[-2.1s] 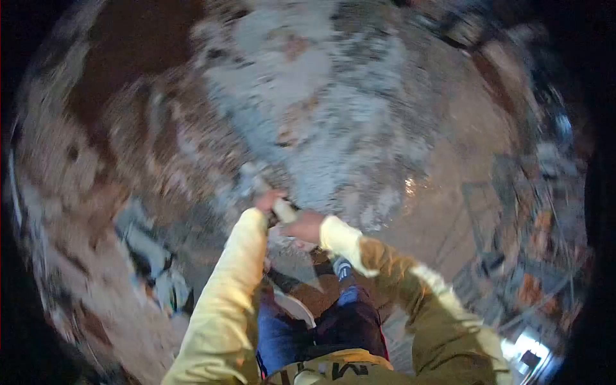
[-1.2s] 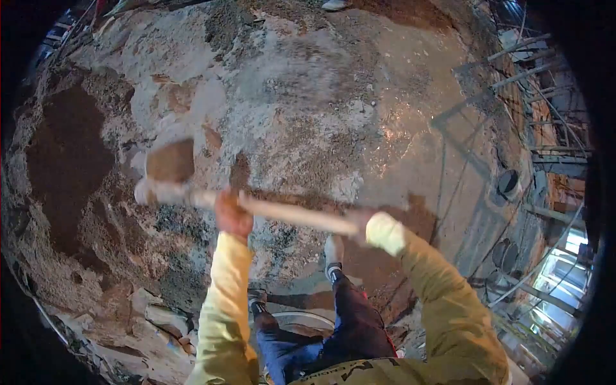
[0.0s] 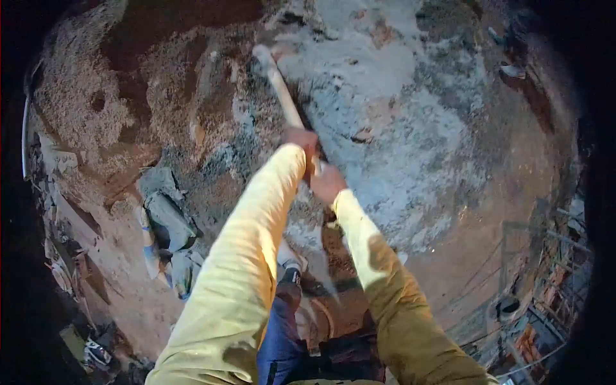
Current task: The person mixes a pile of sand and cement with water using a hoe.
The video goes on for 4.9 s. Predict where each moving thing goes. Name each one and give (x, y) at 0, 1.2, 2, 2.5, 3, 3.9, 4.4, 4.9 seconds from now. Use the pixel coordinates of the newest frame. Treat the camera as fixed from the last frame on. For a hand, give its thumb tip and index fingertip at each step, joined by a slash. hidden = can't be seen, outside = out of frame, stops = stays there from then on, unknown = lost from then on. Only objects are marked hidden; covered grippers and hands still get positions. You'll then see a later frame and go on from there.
wooden-handled hoe: (292, 117) (480, 218) (403, 246) (232, 128) (280, 175) (497, 207) (422, 233) (212, 178)
left hand: (315, 128)/(303, 131) (432, 165)/(433, 169) (390, 221)/(395, 223) (239, 106)/(238, 111) (291, 170)/(285, 171) (487, 176)/(485, 177) (413, 198)/(414, 200) (214, 154)/(214, 158)
right hand: (310, 172)/(316, 171) (529, 289)/(522, 272) (449, 315)/(449, 305) (267, 227)/(274, 201) (296, 249)/(309, 246) (522, 289)/(524, 272) (453, 296)/(453, 288) (278, 287)/(284, 263)

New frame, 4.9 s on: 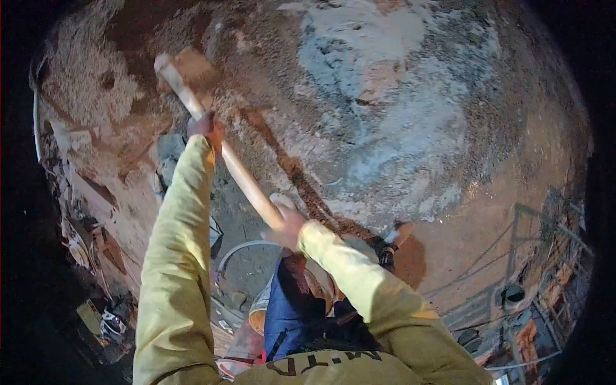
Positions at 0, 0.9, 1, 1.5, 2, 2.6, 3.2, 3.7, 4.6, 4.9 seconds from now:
wooden-handled hoe: (212, 135) (370, 189) (396, 184) (458, 187) (348, 174) (444, 192) (401, 136) (360, 128) (403, 186) (519, 173)
left hand: (215, 114)/(216, 118) (362, 172)/(360, 174) (375, 158)/(376, 161) (477, 177)/(473, 180) (350, 184)/(348, 183) (425, 155)/(426, 163) (422, 114)/(418, 118) (364, 142)/(357, 141) (374, 153)/(379, 154) (507, 139)/(506, 141)
right hand: (269, 236)/(277, 214) (417, 244)/(417, 241) (462, 245)/(456, 241) (474, 300)/(481, 286) (351, 241)/(358, 241) (505, 284)/(505, 266) (417, 275)/(419, 255) (354, 206)/(363, 204) (477, 259)/(474, 239) (545, 252)/(547, 240)

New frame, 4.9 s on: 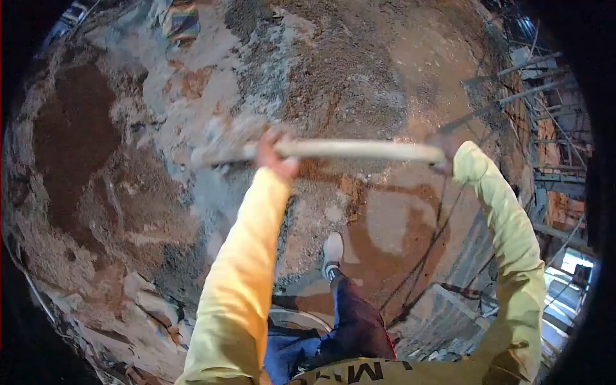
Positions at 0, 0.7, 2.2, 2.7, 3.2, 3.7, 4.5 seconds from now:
wooden-handled hoe: (298, 148) (254, 274) (212, 251) (206, 255) (324, 117) (271, 270) (154, 190)
left hand: (271, 133)/(276, 134) (238, 254)/(246, 253) (237, 267)/(238, 264) (205, 242)/(211, 236) (298, 102)/(302, 101) (257, 257)/(263, 255) (172, 195)/(170, 191)
right hand: (431, 169)/(421, 156) (348, 302)/(345, 285) (220, 299)/(236, 300) (204, 294)/(224, 279) (444, 153)/(440, 138) (374, 289)/(371, 272) (164, 215)/(171, 215)

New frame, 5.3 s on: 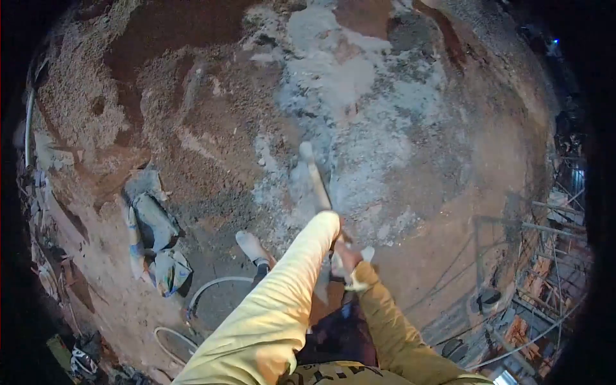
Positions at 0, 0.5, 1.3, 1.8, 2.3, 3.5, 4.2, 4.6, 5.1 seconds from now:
wooden-handled hoe: (322, 197) (331, 213) (427, 195) (280, 222) (255, 142) (445, 197) (274, 238) (238, 219) (311, 229)
left hand: (331, 230)/(329, 223) (321, 195)/(327, 198) (427, 176)/(429, 180) (271, 200)/(276, 201) (262, 146)/(256, 148) (439, 170)/(435, 170) (263, 209)/(257, 206) (248, 230)/(240, 222) (315, 228)/(316, 227)
right hand: (332, 242)/(330, 245) (362, 253)/(370, 250) (459, 264)/(458, 258) (352, 295)/(354, 283) (259, 183)/(262, 189) (473, 274)/(476, 261) (325, 302)/(325, 292) (266, 268)/(272, 256) (340, 266)/(347, 255)

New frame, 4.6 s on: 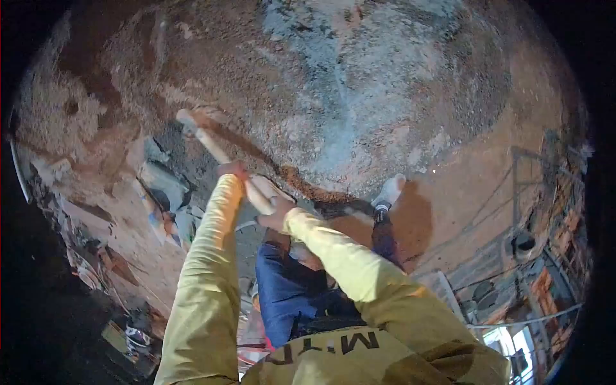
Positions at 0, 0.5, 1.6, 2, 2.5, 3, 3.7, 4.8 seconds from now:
wooden-handled hoe: (227, 165) (313, 163) (256, 61) (304, 76) (304, 144) (450, 129) (352, 173) (352, 131)
left hand: (246, 172)/(237, 165) (325, 159)/(326, 158) (269, 46)/(269, 51) (333, 110)/(326, 105) (332, 161)/(330, 163) (395, 79)/(402, 85) (318, 131)/(324, 136) (353, 121)/(359, 126)
right hand: (259, 221)/(270, 203) (347, 218)/(360, 198) (314, 142)/(323, 130) (321, 139)/(329, 139) (301, 217)/(316, 217) (532, 202)/(530, 181) (424, 261)/(423, 251) (384, 181)/(386, 190)

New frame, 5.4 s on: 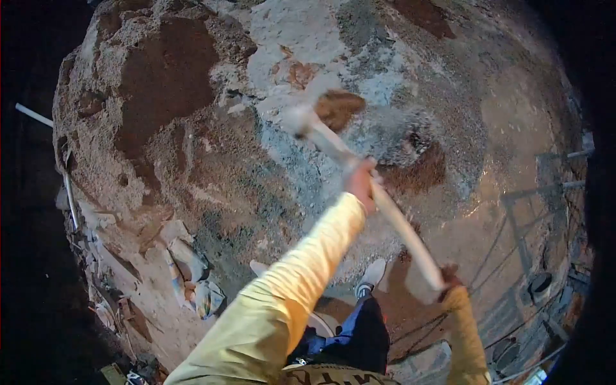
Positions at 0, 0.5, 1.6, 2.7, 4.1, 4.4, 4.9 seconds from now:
wooden-handled hoe: (364, 179) (295, 185) (255, 178) (276, 220) (230, 213) (250, 217) (267, 233)
left hand: (370, 159)/(370, 165) (303, 199)/(295, 192) (268, 182)/(268, 187) (288, 208)/(292, 210) (238, 208)/(237, 209) (265, 226)/(261, 224) (284, 230)/(287, 234)
right hand: (423, 287)/(429, 275) (280, 238)/(289, 237) (273, 224)/(281, 219) (277, 255)/(291, 249) (244, 261)/(253, 251) (246, 254)/(261, 259) (255, 258)/(272, 264)

